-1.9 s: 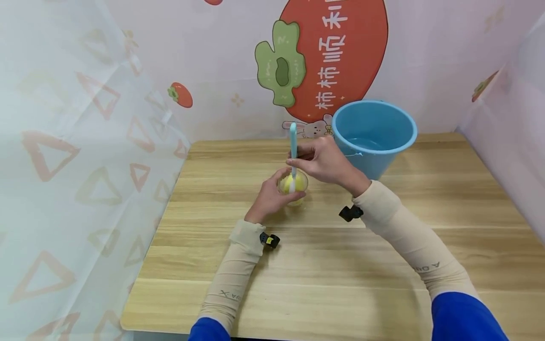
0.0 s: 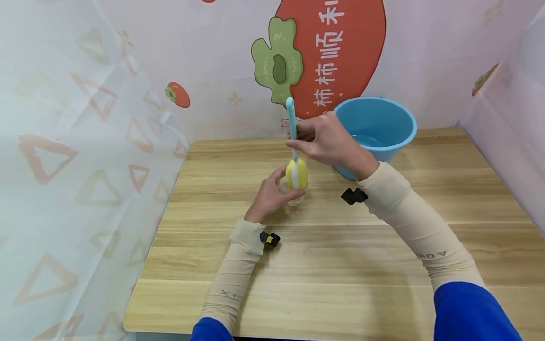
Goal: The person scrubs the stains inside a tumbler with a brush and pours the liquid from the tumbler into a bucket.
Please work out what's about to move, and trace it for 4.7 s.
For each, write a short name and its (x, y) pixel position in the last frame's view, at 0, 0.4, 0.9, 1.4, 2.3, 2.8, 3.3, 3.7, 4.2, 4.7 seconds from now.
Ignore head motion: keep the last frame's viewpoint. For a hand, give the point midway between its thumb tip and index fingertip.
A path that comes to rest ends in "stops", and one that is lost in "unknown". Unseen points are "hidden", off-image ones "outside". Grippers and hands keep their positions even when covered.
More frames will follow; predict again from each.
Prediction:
yellow sponge brush with light blue handle: (295, 149) (294, 162) (289, 152) (287, 155) (285, 153) (285, 159) (286, 161) (287, 154) (286, 165) (289, 156)
right hand: (282, 143) (284, 157) (278, 149) (276, 150) (273, 148) (275, 156) (275, 158) (275, 150) (275, 163) (278, 152)

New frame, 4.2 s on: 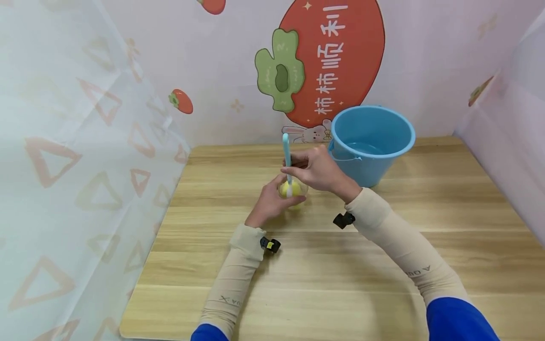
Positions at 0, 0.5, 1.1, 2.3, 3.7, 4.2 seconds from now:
yellow sponge brush with light blue handle: (289, 171) (292, 163) (294, 158) (296, 168) (297, 168) (298, 161)
right hand: (278, 169) (280, 158) (283, 153) (287, 165) (287, 164) (287, 157)

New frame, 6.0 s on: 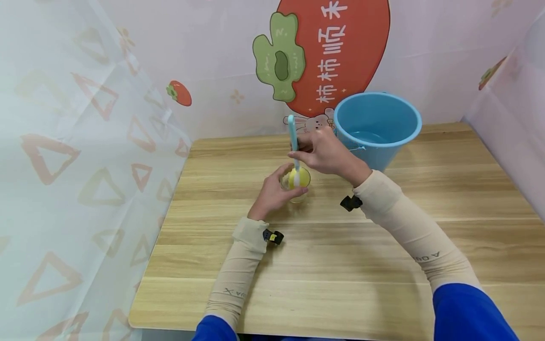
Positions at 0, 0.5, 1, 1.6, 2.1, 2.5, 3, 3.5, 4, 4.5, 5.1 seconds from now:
yellow sponge brush with light blue handle: (295, 158) (296, 151) (297, 149) (296, 155) (293, 150) (292, 150) (291, 159) (291, 152) (291, 146) (290, 156) (291, 159)
right hand: (286, 154) (284, 146) (287, 143) (285, 149) (282, 143) (280, 144) (281, 153) (280, 147) (279, 141) (279, 151) (280, 153)

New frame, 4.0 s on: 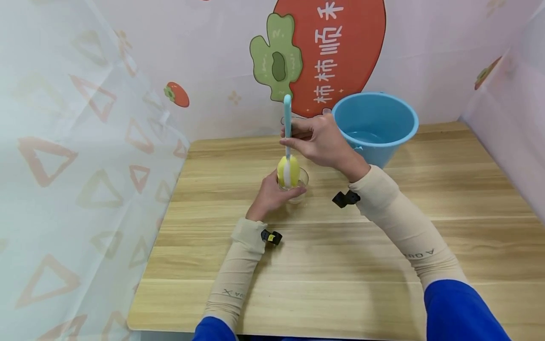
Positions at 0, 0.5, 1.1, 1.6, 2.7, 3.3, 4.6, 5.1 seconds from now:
yellow sponge brush with light blue handle: (288, 147) (288, 156) (289, 159) (288, 154) (294, 156) (294, 160) (297, 158) (296, 149)
right hand: (276, 141) (277, 152) (277, 154) (276, 149) (282, 152) (283, 156) (287, 154) (285, 143)

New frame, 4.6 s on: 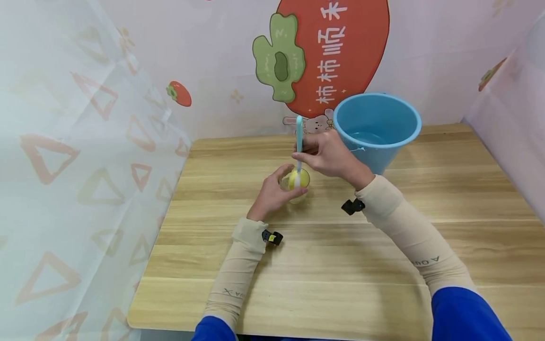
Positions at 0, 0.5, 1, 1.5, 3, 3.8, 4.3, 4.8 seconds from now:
yellow sponge brush with light blue handle: (299, 159) (298, 149) (296, 148) (295, 156) (293, 145) stops
right hand: (289, 154) (287, 144) (284, 140) (285, 150) (280, 134) stops

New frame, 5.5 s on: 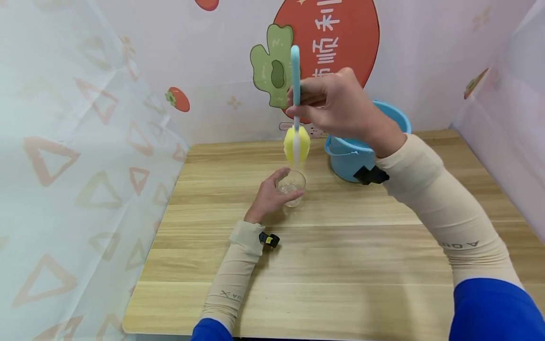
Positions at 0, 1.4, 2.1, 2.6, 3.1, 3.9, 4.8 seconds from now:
yellow sponge brush with light blue handle: (296, 113) (324, 212) stops
right hand: (285, 110) (319, 226) (318, 227) (338, 189) (382, 128) (387, 123) (391, 119)

